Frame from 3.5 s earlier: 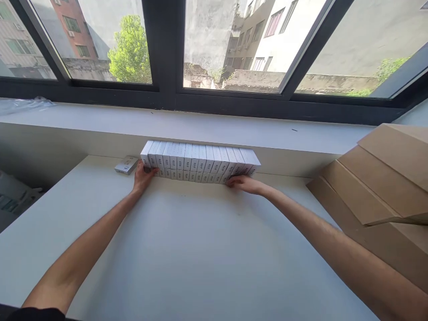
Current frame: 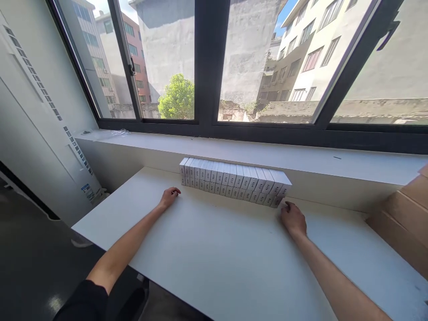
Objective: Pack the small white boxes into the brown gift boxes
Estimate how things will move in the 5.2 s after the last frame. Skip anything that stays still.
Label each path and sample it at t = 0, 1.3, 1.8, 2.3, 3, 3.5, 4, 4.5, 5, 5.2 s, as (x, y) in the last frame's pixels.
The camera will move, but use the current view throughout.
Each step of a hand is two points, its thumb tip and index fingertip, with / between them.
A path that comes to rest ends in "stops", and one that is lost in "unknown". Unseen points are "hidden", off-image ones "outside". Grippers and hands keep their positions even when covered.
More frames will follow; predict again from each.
brown gift box: hidden hidden hidden (287, 254) (219, 238) (220, 242) (218, 241) (222, 233) (214, 234) (212, 240)
left hand: (175, 193)/(180, 194) (176, 207)/(175, 209) (180, 210)/(179, 212) (183, 213)/(183, 215) (184, 211)/(185, 213) (182, 214)/(183, 224) (193, 228)/(189, 227) (177, 225)/(177, 211) (185, 237)/(185, 218) (184, 211)/(185, 203)

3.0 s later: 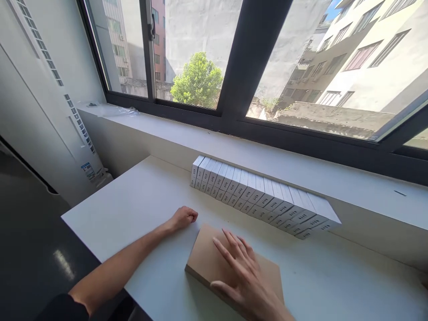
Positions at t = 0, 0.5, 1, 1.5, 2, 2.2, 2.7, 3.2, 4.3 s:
brown gift box: (231, 272) (232, 278) (233, 285) (241, 275) (225, 266) (221, 271) (231, 282) (235, 293) (228, 291)
small white box: hidden hidden hidden hidden hidden hidden (338, 225) (385, 274) (200, 304)
left hand: (189, 220)/(190, 223) (189, 231)/(187, 241) (203, 265)/(197, 256) (182, 254)/(184, 231) (189, 265)/(193, 242) (191, 229)/(194, 217) (219, 211)/(213, 212) (218, 211)/(213, 211) (216, 208)/(213, 208)
right hand: (220, 278)/(216, 240) outside (279, 310)/outside outside outside (352, 282)/(342, 266) (326, 230)/(343, 221) (416, 289)/(419, 274) (313, 232)/(319, 231)

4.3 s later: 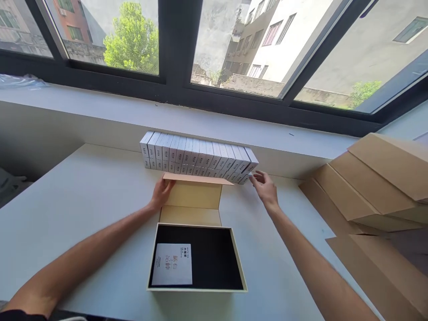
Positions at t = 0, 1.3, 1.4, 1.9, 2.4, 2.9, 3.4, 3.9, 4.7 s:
brown gift box: (195, 241) (190, 238) (188, 241) (190, 247) (188, 249) (190, 240) (186, 239) (191, 250) (192, 252)
small white box: (251, 175) (165, 264) (166, 268) (168, 270) stops
small white box: (244, 158) (244, 158) (244, 158) (253, 160) (270, 164) (214, 256) (203, 261) (214, 277) (214, 277)
small white box: (251, 159) (251, 159) (251, 159) (251, 159) (251, 159) (251, 159) (251, 159) (251, 159) (246, 172)
right hand: (250, 172)/(254, 170) (176, 269)/(177, 237) (185, 264)/(182, 235) (248, 166)/(257, 154) (280, 168)/(284, 162) (245, 279)/(224, 277) (210, 268)/(197, 254) (237, 227)/(224, 224) (238, 172)/(239, 163)

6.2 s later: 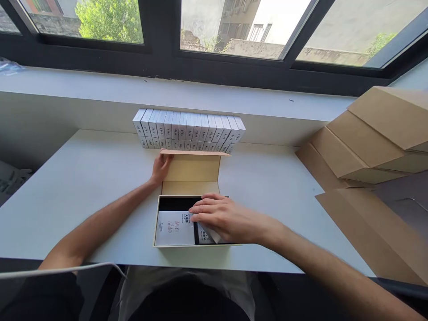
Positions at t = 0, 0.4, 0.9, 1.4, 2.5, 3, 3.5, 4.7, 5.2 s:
brown gift box: (192, 207) (194, 206) (195, 206) (203, 225) (80, 134) (73, 140) stops
brown gift box: (374, 232) (374, 232) (374, 232) (374, 232) (374, 232) (374, 232) hidden (207, 226) (206, 213)
left hand: (173, 153)/(171, 156) (173, 153)/(171, 156) (173, 152)/(170, 155) (176, 239)/(183, 232) (89, 137)/(77, 129) (129, 179)/(129, 168) (138, 189)/(138, 188) (166, 228)/(160, 223) (151, 214)/(149, 192)
right hand: (204, 225)/(192, 226) (208, 226)/(199, 218) (201, 233)/(201, 231) (273, 201)/(264, 194) unknown

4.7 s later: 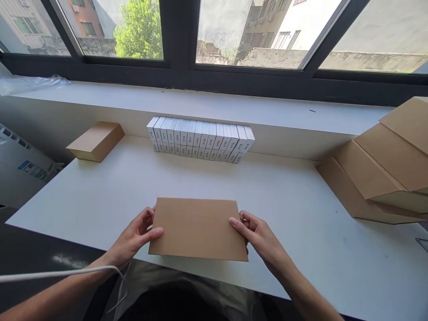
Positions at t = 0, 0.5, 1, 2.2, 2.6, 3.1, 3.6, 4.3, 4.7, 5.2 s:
brown gift box: (199, 229) (199, 216) (207, 213) (198, 204) (196, 203) (197, 208) (199, 209) (196, 204) (196, 203) (198, 212)
small white box: (249, 136) (249, 136) (249, 136) (203, 203) (181, 219) (169, 215) (169, 215) (169, 215) hidden hidden
small white box: hidden hidden hidden (233, 153) (233, 153) (233, 153) (248, 155) (186, 219) (174, 221) (174, 222)
left hand: (162, 226)/(158, 221) (150, 211)/(151, 192) (166, 219)/(160, 194) (182, 169)/(182, 166) stops
right hand: (230, 217)/(242, 231) (242, 228)/(241, 232) (219, 252)/(200, 239) (238, 224)/(222, 212) (197, 228)/(191, 225) (252, 168)/(241, 171) (244, 157)/(250, 150) (204, 211)/(201, 197) (182, 229)/(183, 206) (240, 142)/(248, 134)

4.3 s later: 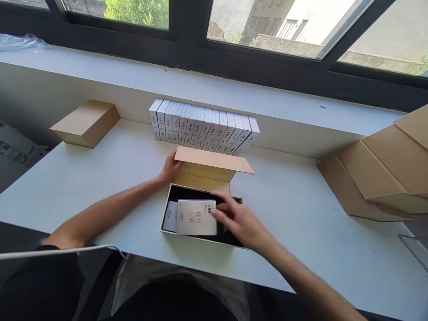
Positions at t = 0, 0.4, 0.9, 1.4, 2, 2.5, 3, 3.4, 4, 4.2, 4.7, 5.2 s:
brown gift box: (204, 201) (205, 200) (205, 210) (205, 210) (202, 203) (205, 208) (206, 209) (204, 207) (204, 201) (202, 199) (202, 201) (213, 228)
small white box: (197, 218) (182, 218) (183, 221) (183, 221) (183, 221) (183, 221) (183, 221) (183, 221) (183, 221) (183, 221) (183, 221) hidden
small white box: (253, 128) (253, 128) (258, 130) (291, 148) (216, 227) (222, 231) (222, 231) (222, 231) hidden hidden hidden hidden
small white box: hidden hidden hidden (244, 147) (244, 147) (244, 147) (247, 147) (279, 157) (223, 233) (218, 225) (215, 227) hidden
left hand: (187, 157)/(185, 155) (188, 156)/(186, 155) (187, 160)/(187, 157) (189, 159)/(187, 157) (188, 157)/(185, 155) (188, 158)/(186, 156) (187, 159)/(186, 157) (188, 159)/(186, 157) (188, 157)/(184, 157) (189, 156)/(185, 157) (189, 156)/(183, 159) (178, 191)/(183, 205)
right hand: (216, 211)/(211, 193) (191, 228)/(189, 202) (255, 135)/(263, 127) (293, 164)/(314, 143) (226, 244)/(221, 235) (234, 216)/(225, 211) (243, 149)/(249, 141) (289, 158)/(293, 150) (209, 218)/(203, 220) (213, 223)/(207, 219) (206, 227)/(206, 225) (300, 214)/(288, 216)

